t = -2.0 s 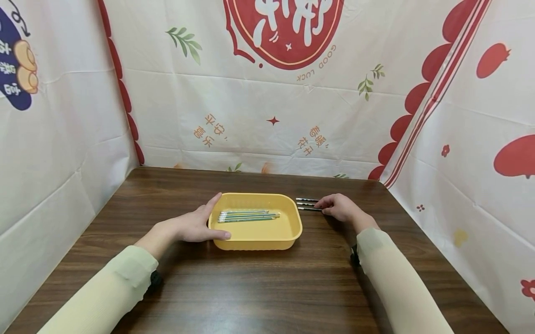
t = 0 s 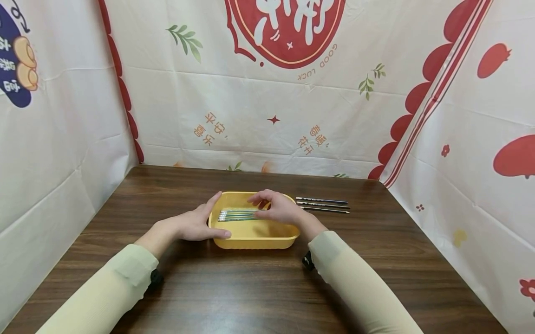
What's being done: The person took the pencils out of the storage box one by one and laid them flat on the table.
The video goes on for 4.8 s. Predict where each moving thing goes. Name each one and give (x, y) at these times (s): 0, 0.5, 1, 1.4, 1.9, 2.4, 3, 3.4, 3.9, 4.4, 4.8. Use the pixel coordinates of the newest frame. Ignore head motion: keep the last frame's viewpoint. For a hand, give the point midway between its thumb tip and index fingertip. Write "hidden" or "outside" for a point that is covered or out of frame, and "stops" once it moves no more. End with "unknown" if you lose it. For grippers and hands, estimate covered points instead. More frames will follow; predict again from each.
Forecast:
dark green pencil: (246, 220) (246, 220) (246, 220) (247, 220) (249, 225) (252, 224) (249, 217) (254, 210) (273, 204) (292, 202) (310, 201)
right hand: (259, 209) (257, 213) (257, 219) (257, 222) (257, 226) (259, 224) (256, 218) (259, 211) (279, 204) (298, 202) (314, 201)

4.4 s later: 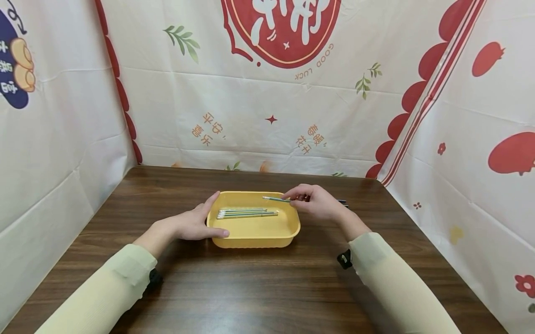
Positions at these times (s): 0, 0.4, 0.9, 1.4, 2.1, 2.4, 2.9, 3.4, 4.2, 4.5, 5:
dark green pencil: (290, 201) (307, 200) (321, 203) (324, 213) stops
right hand: (295, 201) (312, 200) (325, 203) (328, 213) (327, 214) (327, 213) (327, 213) (327, 213) (311, 202) (297, 198) (276, 201)

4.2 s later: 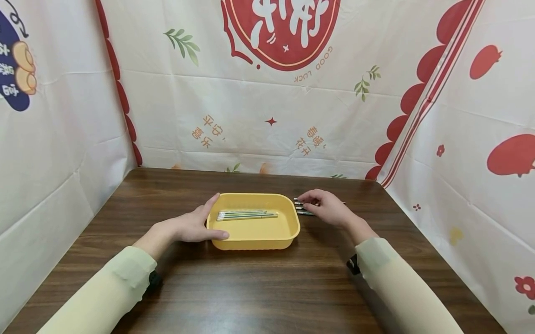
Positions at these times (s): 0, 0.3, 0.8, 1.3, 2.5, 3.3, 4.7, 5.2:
yellow pencil: (248, 218) (248, 218) (248, 218) (248, 218) (248, 221) (251, 225) (253, 209) (274, 203)
right hand: (310, 203) (297, 200) (276, 202) (261, 205) (258, 220) (257, 225) (256, 210) (278, 203)

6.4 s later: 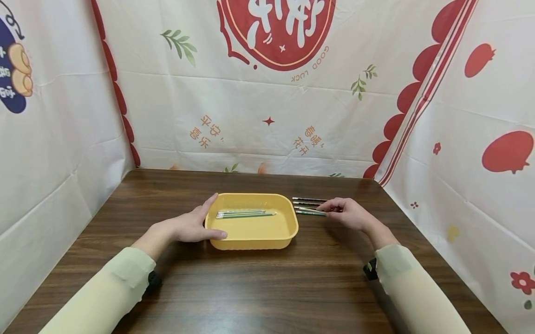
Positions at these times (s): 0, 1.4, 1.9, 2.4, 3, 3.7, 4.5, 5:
right hand: (331, 213) (327, 219) (327, 219) (325, 216) (312, 205) (290, 198) (262, 204) (253, 210)

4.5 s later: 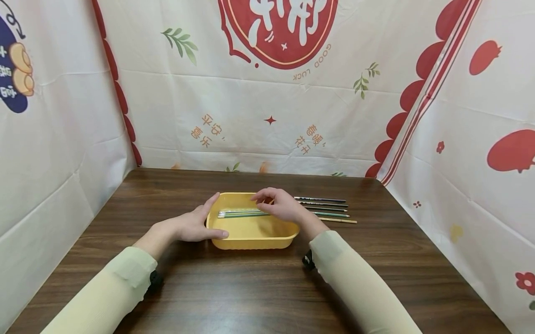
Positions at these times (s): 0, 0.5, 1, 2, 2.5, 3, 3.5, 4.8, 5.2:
teal pencil: (247, 215) (247, 215) (247, 215) (249, 222) (249, 224) (251, 223) (249, 217) (297, 210) (314, 212)
right hand: (263, 203) (255, 209) (255, 216) (254, 222) (255, 224) (256, 223) (253, 218) (301, 210) (318, 211)

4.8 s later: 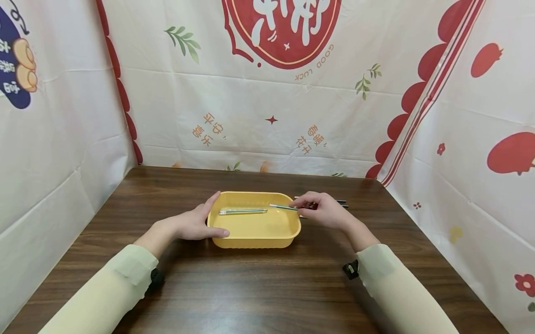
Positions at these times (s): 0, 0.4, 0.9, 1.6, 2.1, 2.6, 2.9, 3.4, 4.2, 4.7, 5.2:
teal pencil: (298, 210) (315, 212) (330, 213) (333, 226) stops
right hand: (302, 210) (319, 211) (333, 212) (335, 225) (332, 225) (330, 225) (330, 225) (331, 225) (332, 223) (327, 218) (303, 207)

